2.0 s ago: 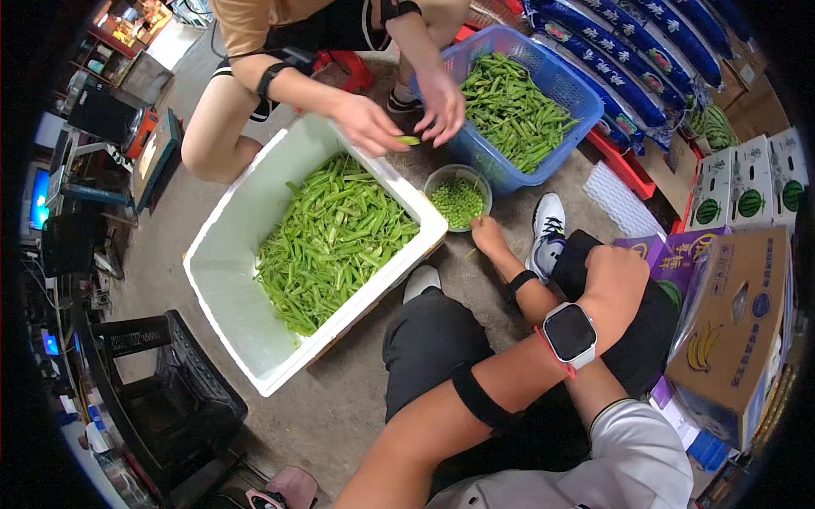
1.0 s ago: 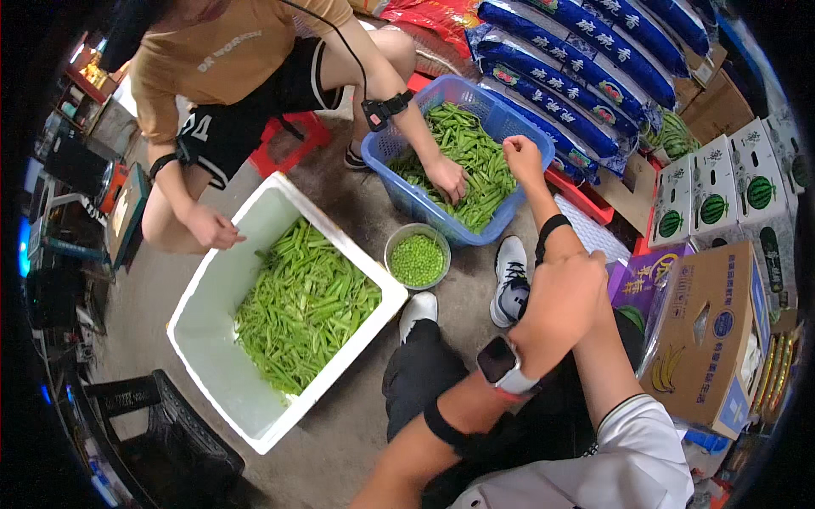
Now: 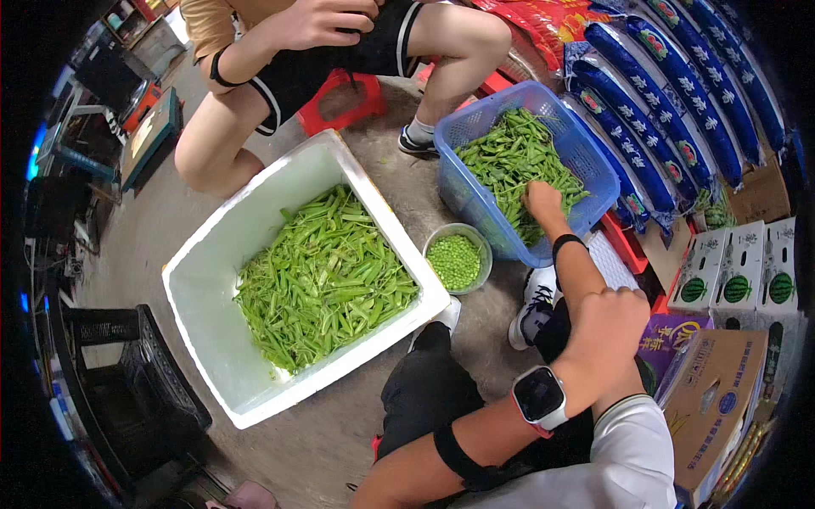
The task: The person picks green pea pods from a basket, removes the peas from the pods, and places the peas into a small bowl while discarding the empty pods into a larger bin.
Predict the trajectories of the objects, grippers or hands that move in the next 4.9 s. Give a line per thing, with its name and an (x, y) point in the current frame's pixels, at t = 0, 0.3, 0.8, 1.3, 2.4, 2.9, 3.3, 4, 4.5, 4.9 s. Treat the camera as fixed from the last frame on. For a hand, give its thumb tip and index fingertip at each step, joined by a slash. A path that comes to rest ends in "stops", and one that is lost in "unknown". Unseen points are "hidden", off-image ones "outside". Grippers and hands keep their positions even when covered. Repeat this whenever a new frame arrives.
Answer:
green pea pod: hidden (542, 172) (614, 213) (621, 215) (581, 234) (572, 221) (573, 235) (568, 227) (563, 226) (563, 233)
left hand: (627, 315)/(627, 309) (569, 225)/(561, 209) (607, 243)/(604, 222) (603, 230)/(596, 206) (585, 220)/(575, 197) (560, 214)/(557, 193) (558, 221)/(556, 211) (549, 216)/(548, 206) (538, 210)/(537, 205) (556, 218)/(546, 203)
right hand: (522, 195)/(530, 193) (536, 155)/(535, 160) (646, 200)/(622, 180) (653, 212)/(635, 189) (579, 251)/(561, 223) (580, 246)/(568, 218) (577, 256)/(571, 231) (586, 249)/(567, 231) (584, 235)/(563, 266) (574, 232)/(553, 253)

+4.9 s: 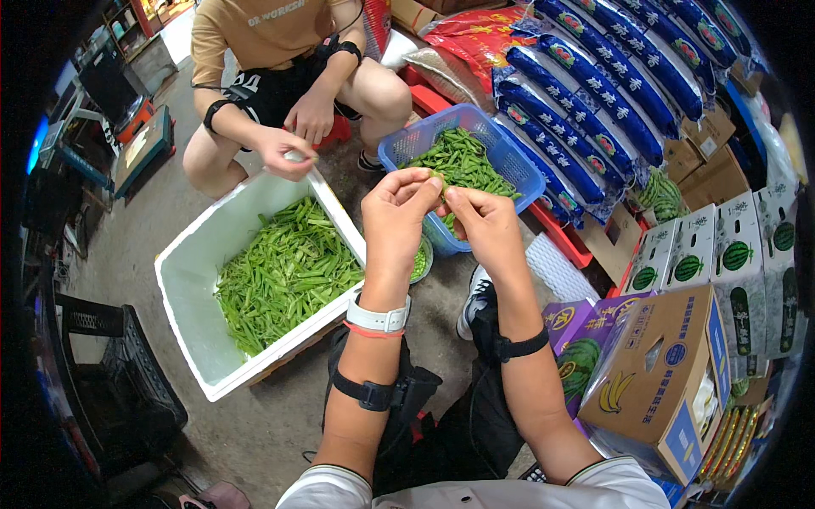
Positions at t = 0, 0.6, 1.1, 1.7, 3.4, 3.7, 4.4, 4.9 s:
green pea pod: (444, 193) (432, 186) (442, 182) (451, 185) (433, 192) (390, 195) (398, 193) (429, 205)
left hand: (434, 181)/(431, 174) (422, 181)/(421, 175) (425, 175)/(427, 172) (436, 179)/(439, 172) (324, 225)/(323, 232) (304, 246)/(299, 235) (393, 202)/(392, 191) (427, 215)/(420, 203)
right hand: (452, 191)/(442, 211) (444, 198)/(440, 186) (455, 191)/(440, 207) (466, 183)/(454, 187) (435, 188)/(435, 186) (397, 193)/(399, 191) (408, 195)/(404, 190) (441, 208)/(438, 202)

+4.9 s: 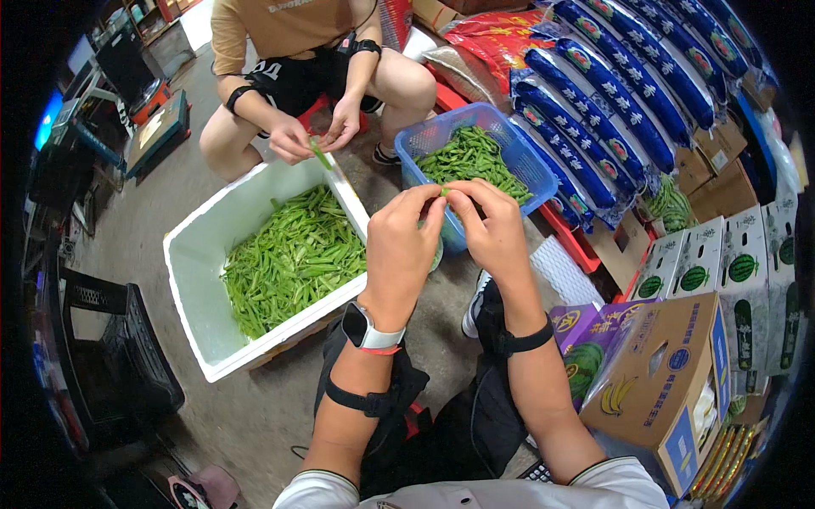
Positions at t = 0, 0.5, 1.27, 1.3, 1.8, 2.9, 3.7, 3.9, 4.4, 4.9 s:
green pea pod: (444, 192) (476, 205) (470, 202) (470, 202) (459, 201) (452, 201) (465, 201) (470, 198) (469, 202) (466, 205)
left hand: (442, 201)/(435, 189) (476, 212)/(467, 203) (444, 185)/(450, 191) (433, 180)/(441, 189) (422, 195)/(432, 195) (444, 198)/(445, 198) (435, 193)/(433, 195) (426, 194)/(423, 193) (447, 200)/(444, 197) (442, 201)/(436, 203)
right hand: (456, 195)/(453, 190) (488, 205)/(479, 203) (483, 198)/(474, 201) (482, 196)/(473, 200) (469, 193)/(461, 197) (462, 192)/(453, 197) (454, 195)/(454, 192) (464, 193)/(463, 186) (461, 204)/(464, 190) (457, 209)/(458, 195)

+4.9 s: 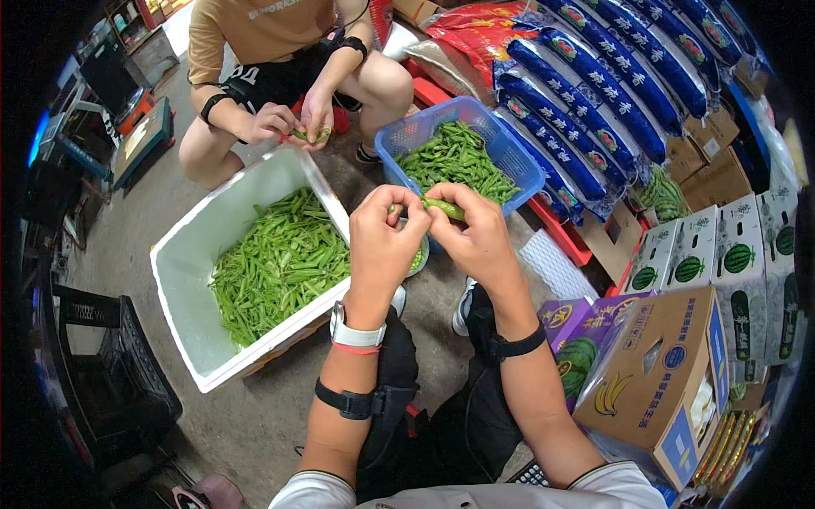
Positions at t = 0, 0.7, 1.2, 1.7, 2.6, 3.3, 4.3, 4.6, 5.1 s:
green pea pod: (443, 207) (441, 208) (432, 204) (437, 204) (452, 197) (446, 199) (447, 201) (433, 205) (419, 197)
left hand: (418, 204)/(412, 206) (418, 205)/(413, 204) (411, 202)/(402, 201) (416, 202)/(414, 205) (311, 246)/(305, 255) (401, 195)/(418, 210) (412, 188)/(426, 200) (425, 201)/(428, 200) (410, 199)/(406, 195)
right hand: (434, 212)/(435, 197) (435, 211)/(435, 198) (422, 208)/(426, 190) (428, 207)/(431, 193) (443, 196)/(447, 189) (431, 198)/(436, 191) (446, 206)/(442, 193) (443, 206)/(434, 202) (430, 199)/(421, 197)

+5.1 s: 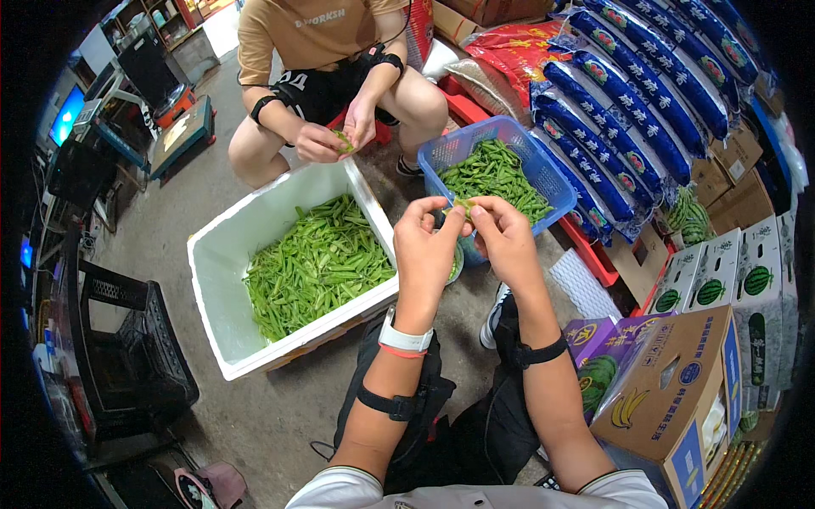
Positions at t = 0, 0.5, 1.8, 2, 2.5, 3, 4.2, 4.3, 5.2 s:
left hand: (456, 209)/(452, 205) (465, 221)/(457, 213) (455, 215)/(456, 210) (454, 216)/(451, 214) (448, 213)/(445, 220) (444, 217)/(442, 223) (427, 203)/(438, 234) (423, 203)/(441, 229) (453, 211)/(455, 218)
right hand: (474, 210)/(466, 208) (475, 210)/(467, 208) (468, 213)/(466, 207) (464, 217)/(465, 208) (462, 221)/(460, 211) (469, 214)/(464, 209) (462, 211)/(462, 201) (456, 216)/(458, 208) (465, 220)/(457, 196)

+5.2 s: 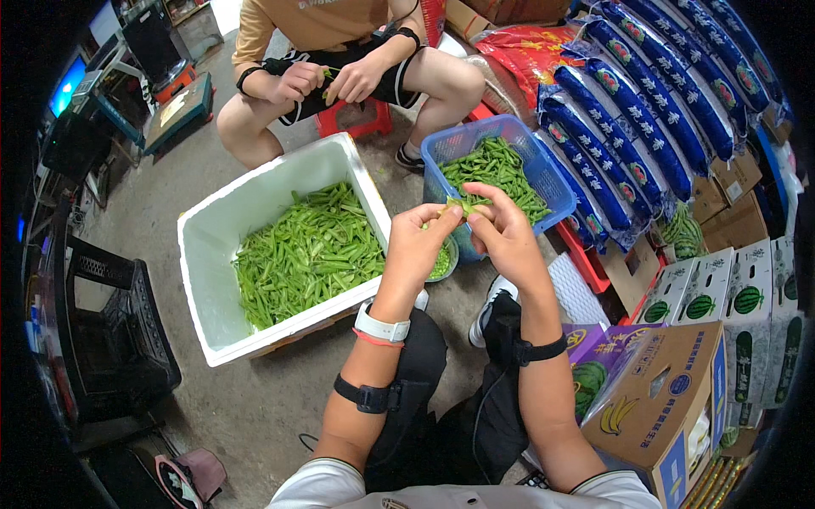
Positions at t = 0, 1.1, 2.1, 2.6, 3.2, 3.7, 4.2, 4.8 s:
green pea pod: (467, 205) (472, 206) (467, 203) (471, 205) (463, 224) (464, 227) (454, 231) (453, 224)
left hand: (460, 207)/(461, 215) (461, 219)/(457, 212) (356, 235)/(348, 240) (440, 202)/(445, 225) (442, 207)/(466, 215) (438, 208)/(458, 223) (430, 206)/(451, 213) (424, 202)/(439, 216)
right hand: (471, 217)/(464, 192) (472, 212)/(467, 197) (481, 209)/(470, 198) (478, 209)/(473, 197) (464, 220)/(465, 216) (462, 227)/(460, 218) (457, 238)/(451, 223) (453, 230)/(459, 219)

